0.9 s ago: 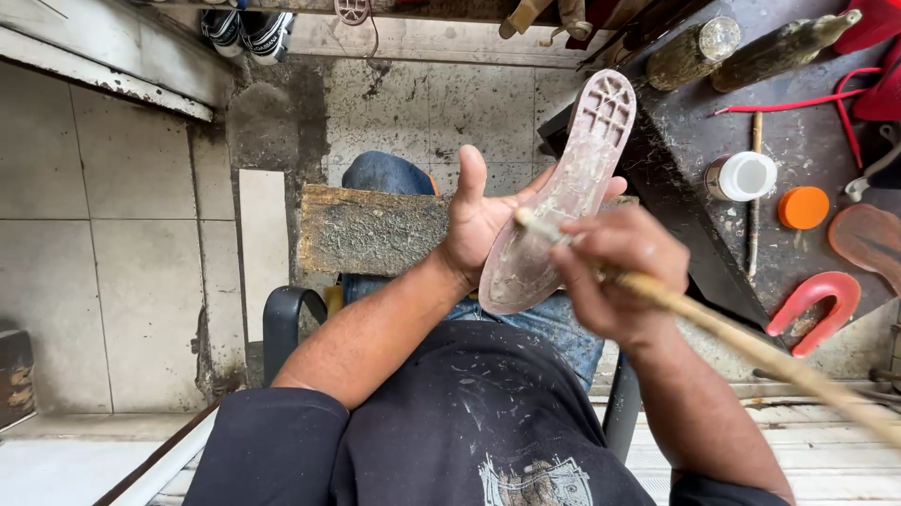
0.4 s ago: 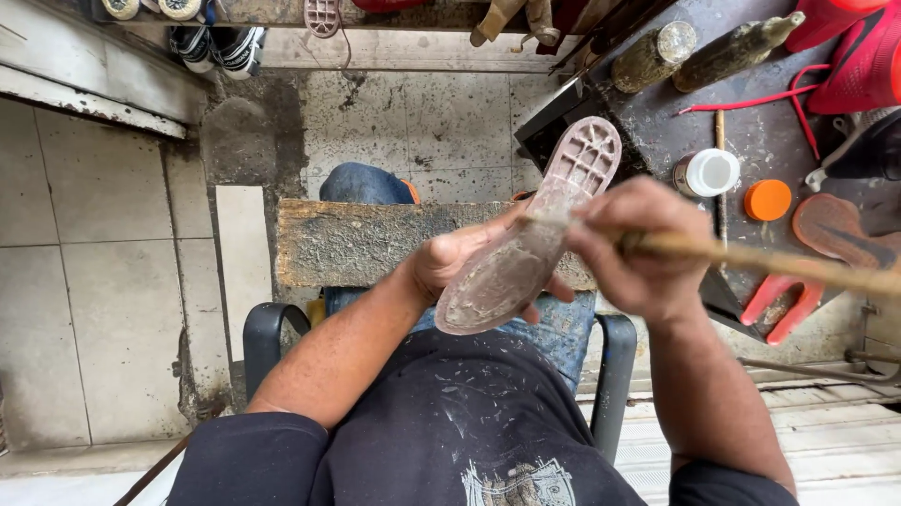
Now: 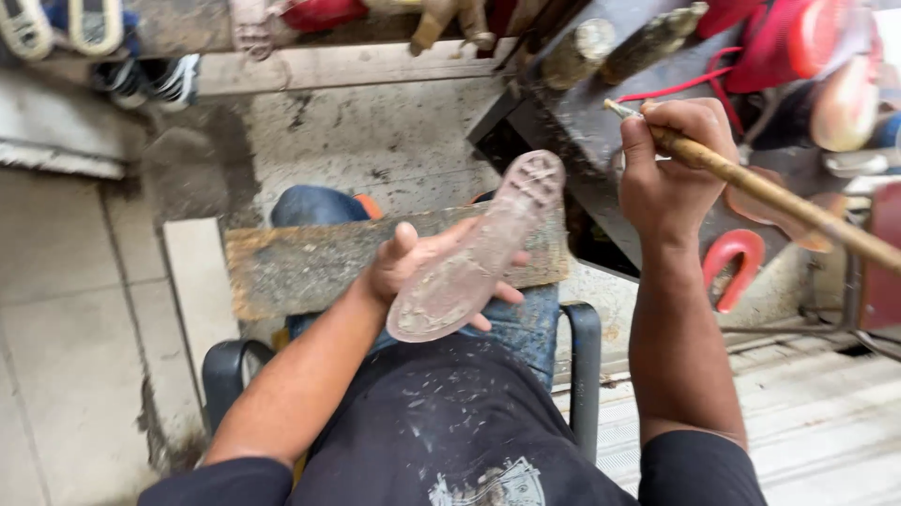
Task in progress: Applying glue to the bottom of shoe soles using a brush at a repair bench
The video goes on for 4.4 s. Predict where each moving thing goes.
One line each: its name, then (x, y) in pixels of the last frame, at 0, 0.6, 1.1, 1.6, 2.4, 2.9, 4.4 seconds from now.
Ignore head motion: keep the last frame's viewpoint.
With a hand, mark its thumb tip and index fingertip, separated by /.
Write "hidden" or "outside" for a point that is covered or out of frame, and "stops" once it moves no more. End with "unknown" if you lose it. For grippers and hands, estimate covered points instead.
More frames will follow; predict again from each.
pale pink shoe sole: (479, 253) (455, 256) (465, 248) (495, 236) (512, 239) (508, 238) (416, 229)
long wooden-handled glue brush: (760, 188) (839, 188) (712, 238) (643, 262) (626, 340) (589, 407) (628, 233)
left hand: (400, 233)/(512, 221) (385, 227)/(452, 238) (417, 260)/(460, 224) (421, 258)/(499, 217) (407, 211)/(509, 213) (419, 203)/(510, 211) (407, 293)/(430, 191)
right hand: (634, 114)/(650, 117) (688, 160)/(705, 149) (677, 211)/(692, 224) (526, 243)/(554, 240) (474, 336)/(492, 329) (475, 329)/(487, 335) (476, 199)/(508, 191)

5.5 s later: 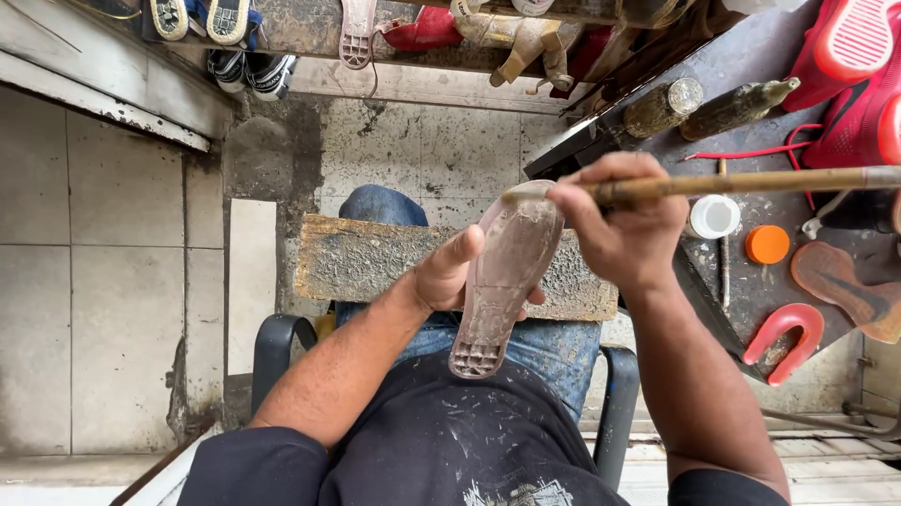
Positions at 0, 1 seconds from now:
pale pink shoe sole: (504, 277) (346, 226)
long wooden-handled glue brush: (711, 184) (636, 222)
left hand: (472, 230)/(552, 220) (245, 183)/(334, 165)
right hand: (551, 183)/(583, 181) (571, 207)/(591, 209)

